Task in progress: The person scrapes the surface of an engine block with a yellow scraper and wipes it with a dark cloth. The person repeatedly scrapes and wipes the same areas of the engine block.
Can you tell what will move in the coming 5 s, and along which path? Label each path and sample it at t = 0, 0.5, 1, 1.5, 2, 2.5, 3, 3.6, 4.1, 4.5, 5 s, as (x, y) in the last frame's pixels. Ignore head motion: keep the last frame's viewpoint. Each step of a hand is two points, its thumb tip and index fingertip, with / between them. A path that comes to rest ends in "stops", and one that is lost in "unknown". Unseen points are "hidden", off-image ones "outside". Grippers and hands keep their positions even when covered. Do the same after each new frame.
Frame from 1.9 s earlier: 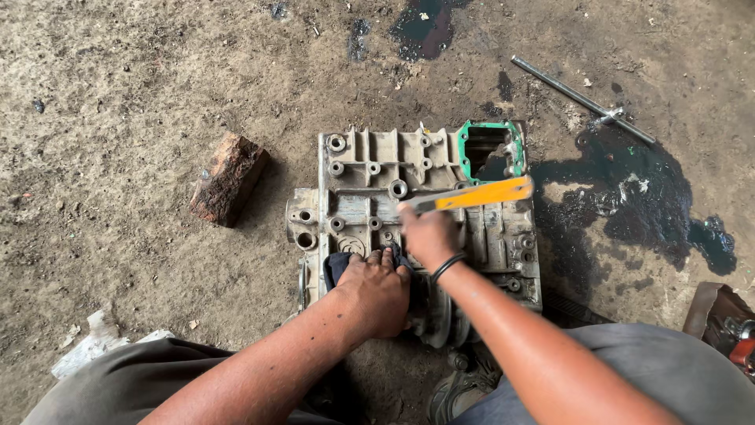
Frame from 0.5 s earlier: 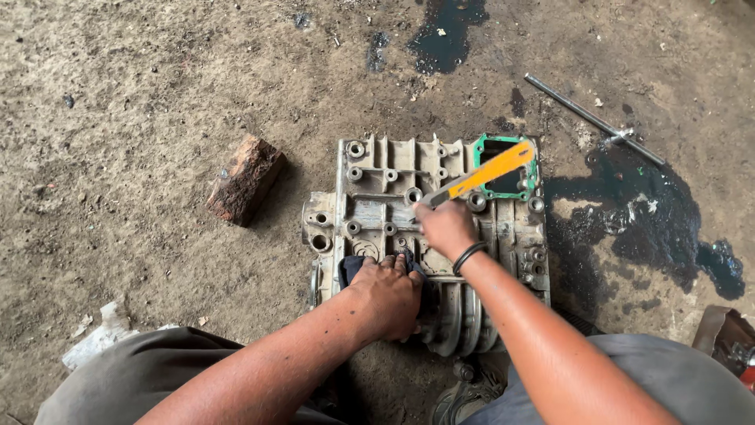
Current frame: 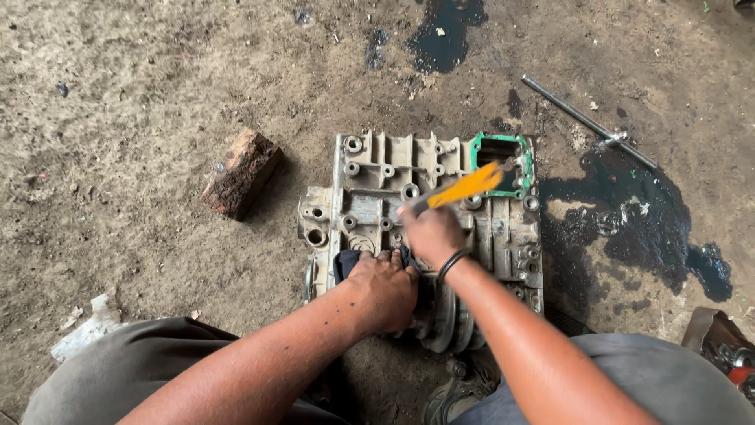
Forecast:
yellow scraper blade: (454, 191) (465, 195) (509, 164) (512, 170) (492, 181) (488, 187) (509, 169) (484, 158) (482, 162) stops
dark cloth: (356, 267) (358, 264) (354, 264) (353, 262) (351, 272) (393, 283) stops
left hand: (412, 323)/(407, 270) (413, 322)/(407, 269) (409, 319)/(399, 269) (407, 306)/(387, 286) (408, 304)/(407, 297) (413, 228)/(397, 206) (376, 214)/(371, 196) (369, 208)/(324, 176) stops
right hand: (404, 209)/(412, 229) (410, 213)/(412, 225) (447, 203)/(453, 213) (455, 197)/(456, 211) (433, 201)/(442, 227) (419, 218)/(420, 232) (453, 187)/(451, 198) (427, 172)/(445, 192) (429, 166)/(436, 193) (420, 167)/(428, 189) (431, 165)/(437, 183)

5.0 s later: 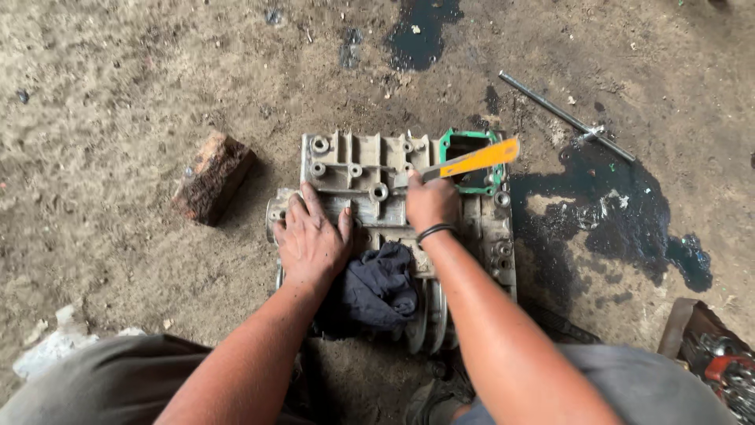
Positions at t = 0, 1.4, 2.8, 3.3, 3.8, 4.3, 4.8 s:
yellow scraper blade: (460, 165) (460, 166) (432, 139) (451, 144) (443, 130) (452, 133) (457, 130)
right hand: (413, 169)/(420, 187) (408, 170)/(415, 189) (392, 169)/(394, 171) (415, 169)/(417, 173) (396, 165)/(398, 179) (411, 164)/(414, 171) (411, 165)/(417, 177)

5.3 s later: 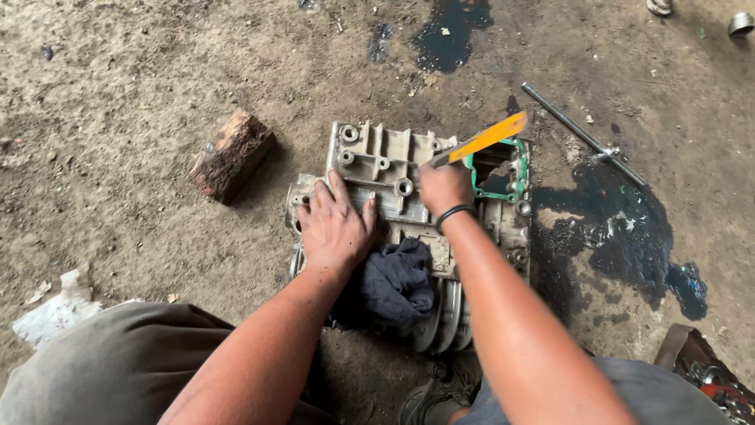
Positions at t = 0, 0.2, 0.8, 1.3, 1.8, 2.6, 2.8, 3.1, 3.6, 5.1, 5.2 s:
yellow scraper blade: (475, 143) (467, 141) (480, 146) (470, 138) (488, 151) (446, 157) (486, 153) (492, 150) (474, 152) hidden (432, 189)
right hand: (425, 165)/(432, 171) (424, 169)/(429, 176) (426, 168)/(428, 185) (417, 166)/(420, 173) (432, 170)/(441, 185) (418, 173)/(428, 178) (431, 173)/(436, 188) (432, 180)/(441, 198) (425, 181)/(429, 190) (421, 168)/(431, 176) (419, 188)/(433, 200)

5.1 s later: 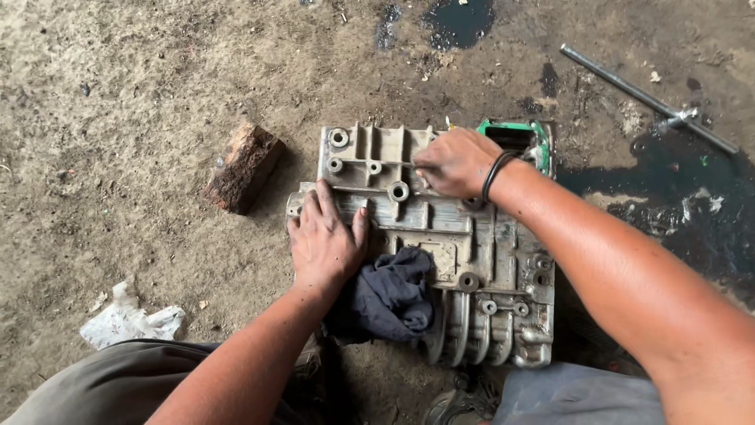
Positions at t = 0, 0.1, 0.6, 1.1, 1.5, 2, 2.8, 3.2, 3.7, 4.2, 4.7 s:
yellow scraper blade: hidden (437, 185) (423, 158) (445, 160) (431, 168) (470, 130) (438, 136) (428, 156) (437, 142) (429, 148) (424, 167)
right hand: (420, 165)/(435, 171) (422, 186)/(439, 197) (421, 166)/(427, 179) (429, 168)/(446, 180) (425, 181)/(442, 187) (423, 172)/(423, 166) (420, 170)/(428, 176) (418, 173)/(431, 179) (418, 165)/(431, 175) (419, 157)/(422, 167) (426, 178)/(431, 195)

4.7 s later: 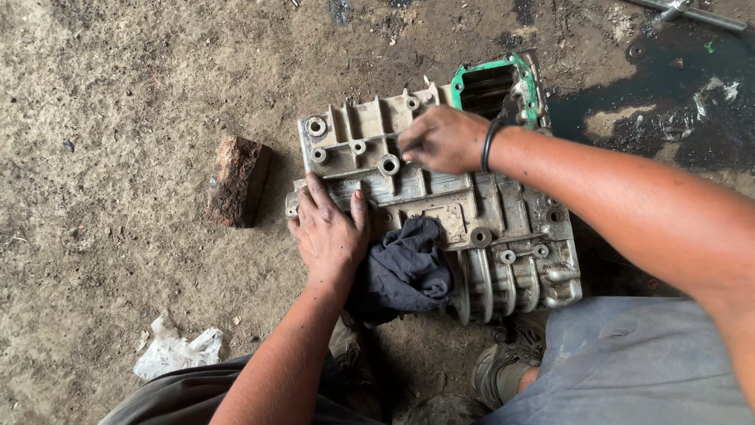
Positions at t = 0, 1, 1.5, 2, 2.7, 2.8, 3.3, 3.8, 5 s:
yellow scraper blade: (412, 137) (423, 106) (413, 140) (426, 111) (431, 113) (442, 104) (435, 80) (433, 101) (419, 111)
right hand: (416, 147)/(425, 164) (406, 132)/(409, 138) (405, 149)/(418, 162) (399, 141)/(417, 152) (407, 152)/(412, 152) (408, 136)/(421, 144) (409, 148)/(429, 154) (403, 140)/(419, 147) (401, 141)/(415, 143)

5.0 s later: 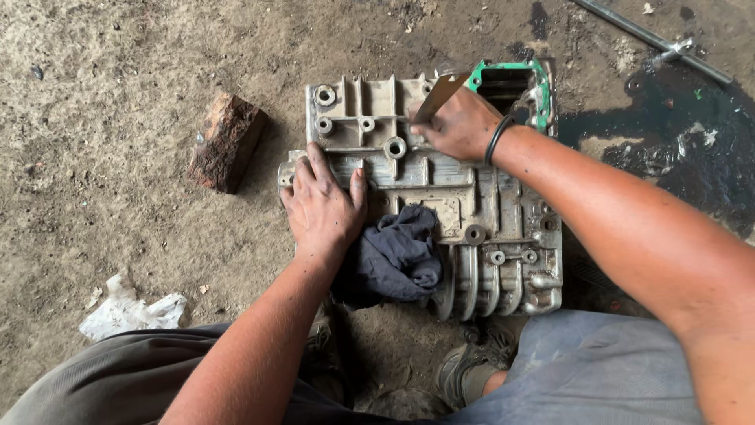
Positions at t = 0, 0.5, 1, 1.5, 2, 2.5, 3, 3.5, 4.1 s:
yellow scraper blade: (435, 99) (428, 103) (429, 90) (422, 100) (410, 102) (405, 86) (475, 49) (470, 65) (445, 102)
right hand: (413, 127)/(425, 132) (414, 119)/(427, 129) (413, 130)/(429, 136) (408, 135)/(440, 140) (406, 111)/(431, 130) (408, 137)/(428, 143) (431, 118)/(433, 112) (428, 127)/(443, 118) (424, 126)/(439, 135)

